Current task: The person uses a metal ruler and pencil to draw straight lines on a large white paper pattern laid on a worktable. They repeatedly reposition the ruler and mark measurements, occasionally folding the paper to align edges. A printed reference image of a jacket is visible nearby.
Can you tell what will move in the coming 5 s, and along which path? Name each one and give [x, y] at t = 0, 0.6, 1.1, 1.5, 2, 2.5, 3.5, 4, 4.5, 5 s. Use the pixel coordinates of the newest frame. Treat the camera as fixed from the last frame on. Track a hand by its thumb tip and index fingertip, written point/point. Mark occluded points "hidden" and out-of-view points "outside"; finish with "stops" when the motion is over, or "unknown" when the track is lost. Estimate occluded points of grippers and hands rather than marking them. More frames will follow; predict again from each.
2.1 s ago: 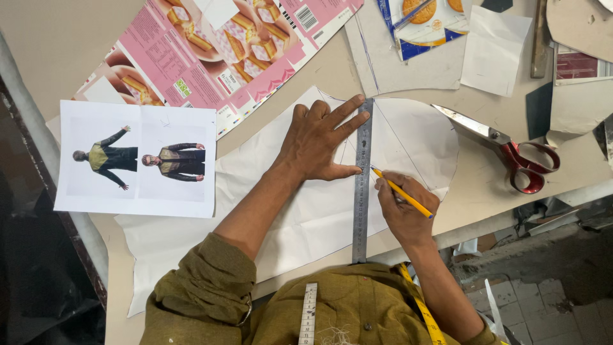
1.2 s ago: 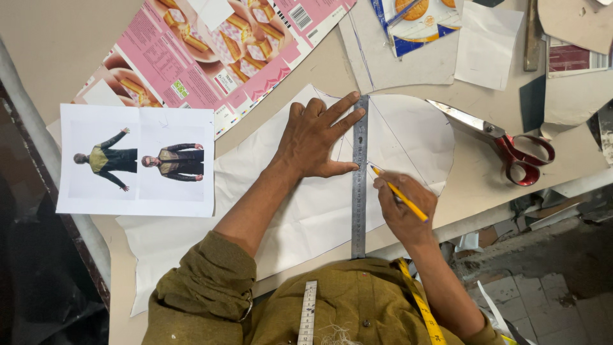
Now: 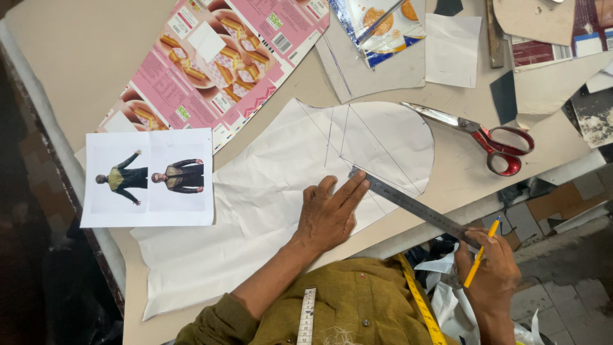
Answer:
metal ruler: [418, 209] [418, 208] [418, 209] [417, 209] [424, 210] [426, 208] [424, 207] [425, 206] [397, 197] [400, 203]
yellow pencil: [482, 253] [486, 252] [487, 253] [487, 252] [495, 254] [498, 253] [495, 255] [506, 246] [455, 220] [473, 209]
left hand: [344, 211]/[365, 182] [346, 217]/[365, 187] [345, 217]/[366, 188] [344, 216]/[366, 187] [347, 216]/[370, 187] [349, 215]/[371, 185] [348, 213]/[372, 185] [355, 201]/[365, 180] [350, 199]/[356, 175] [355, 205]/[349, 180]
right hand: [461, 245]/[471, 235] [467, 241]/[472, 234] [468, 242]/[474, 235] [467, 242]/[475, 234] [476, 243]/[482, 236] [479, 242]/[485, 235] [477, 240]/[486, 234] [484, 236]/[490, 224] [436, 214]/[435, 200] [447, 201]/[443, 186]

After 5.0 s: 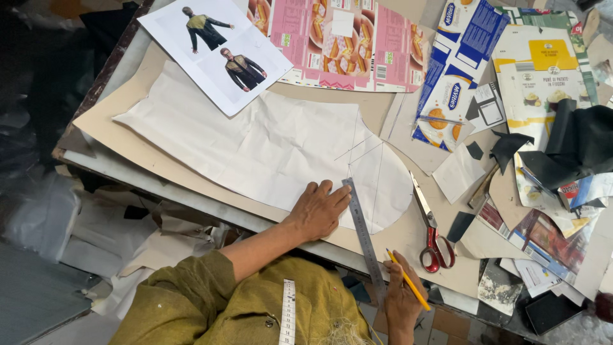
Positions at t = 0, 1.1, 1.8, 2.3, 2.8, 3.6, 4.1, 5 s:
metal ruler: [365, 240] [366, 231] [367, 231] [375, 246] stops
yellow pencil: [408, 280] [375, 233] [376, 237] [405, 307] [400, 312] [401, 312] [415, 292] [384, 202]
left hand: [333, 216]/[345, 195] [337, 200]/[347, 192] [334, 206]/[348, 193] [341, 209]/[358, 194] [338, 213]/[358, 197] [339, 212]/[360, 197] [338, 211]/[357, 197] [343, 212]/[360, 195]
right hand: [397, 262]/[399, 251] [366, 220]/[366, 217] [366, 224]/[367, 219] [384, 300]/[396, 289] [382, 303]/[394, 294] [385, 306]/[395, 295] [406, 281]/[407, 267] [374, 191]/[375, 187]

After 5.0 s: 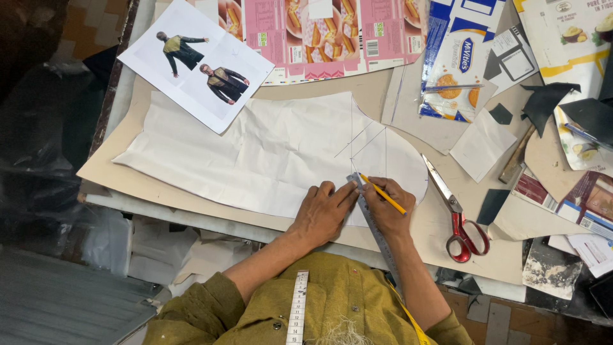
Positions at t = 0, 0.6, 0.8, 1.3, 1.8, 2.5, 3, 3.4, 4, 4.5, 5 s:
metal ruler: [379, 240] [380, 238] [379, 237] [378, 238] [407, 224] [365, 137] stops
yellow pencil: [382, 193] [381, 192] [381, 191] [411, 281] [422, 290] [358, 195] [357, 196] [359, 194] [409, 150] [408, 117] [405, 117]
left hand: [341, 211]/[355, 191] [341, 208]/[354, 189] [341, 208]/[354, 189] [338, 210]/[354, 193] [332, 191]/[341, 169] [359, 149]/[376, 111] [361, 153]/[380, 108] stops
right hand: [370, 184]/[371, 178] [367, 182]/[368, 176] [366, 182]/[368, 176] [389, 279]/[399, 261] [402, 276]/[416, 270] [345, 186]/[354, 179] [346, 185]/[355, 178] [350, 185]/[357, 178] [402, 135]/[402, 135] [399, 109]/[401, 105] [397, 109]/[399, 104]

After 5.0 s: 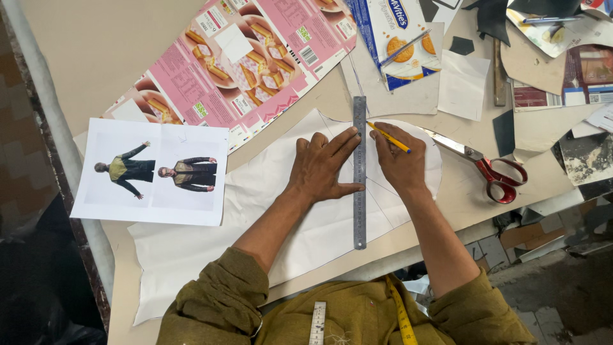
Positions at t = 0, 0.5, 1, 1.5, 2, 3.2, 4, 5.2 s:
metal ruler: [359, 172] [360, 172] [361, 174] [359, 176] [359, 180] [316, 180] [382, 224] [381, 226]
yellow pencil: [389, 137] [392, 180] [393, 141] [393, 185] [412, 197] [512, 211] [447, 262] [453, 261]
left hand: [358, 192]/[356, 138] [359, 193]/[356, 139] [358, 194]/[357, 139] [358, 196]/[355, 142] [360, 199]/[355, 145] [305, 222]/[300, 216] [392, 238]/[356, 203] [398, 239]/[354, 211]
right hand: [375, 134]/[375, 125] [379, 178]/[376, 172] [378, 138]/[375, 133] [379, 180]/[376, 174] [401, 189]/[396, 179] [500, 206]/[489, 188] [432, 274]/[429, 256] [440, 272]/[443, 259]

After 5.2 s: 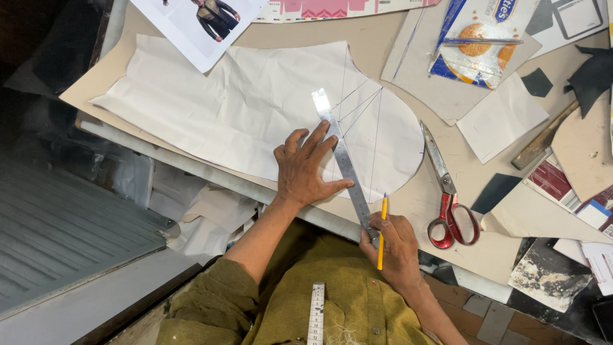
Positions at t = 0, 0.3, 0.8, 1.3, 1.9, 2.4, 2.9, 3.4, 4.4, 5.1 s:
yellow pencil: [382, 232] [381, 233] [379, 233] [379, 234] [378, 233] [382, 231] [374, 156] [368, 153] [375, 185] [369, 213]
right hand: [365, 234]/[375, 223] [364, 235]/[373, 225] [362, 234]/[370, 225] [362, 235]/[369, 226] [361, 235]/[369, 224] [369, 226]/[370, 214] [360, 144]/[358, 142] [349, 146]/[352, 142] [356, 175]/[357, 169] [364, 215]/[375, 212]

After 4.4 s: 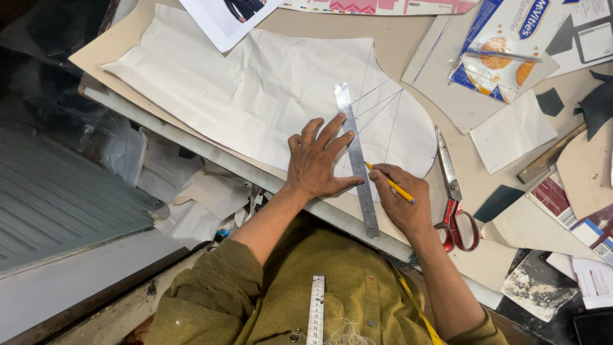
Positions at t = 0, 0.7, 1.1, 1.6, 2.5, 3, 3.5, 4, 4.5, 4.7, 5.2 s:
metal ruler: [357, 161] [357, 158] [358, 152] [462, 294] [398, 272] [399, 268] [399, 264] [400, 260] [417, 271] stops
yellow pencil: [391, 183] [379, 210] [371, 213] [420, 303] [382, 319] [380, 317] [379, 315] [377, 314] [389, 320] [388, 320] [385, 316]
printed jacket reference sheet: [230, 8] [230, 8] [230, 8] [230, 8] [230, 8] [230, 8] outside [344, 108] [354, 115] stops
left hand: [361, 185]/[350, 134] [358, 180]/[351, 130] [353, 164]/[345, 128] [344, 159]/[349, 142] [343, 178]/[349, 169] [333, 220]/[337, 212] [251, 88]/[272, 42] [261, 155]/[300, 160] [274, 184]/[305, 170] stops
right hand: [374, 172]/[374, 166] [374, 212]/[384, 209] [365, 217]/[378, 217] [398, 287]/[393, 289] [364, 305]/[360, 302] unknown

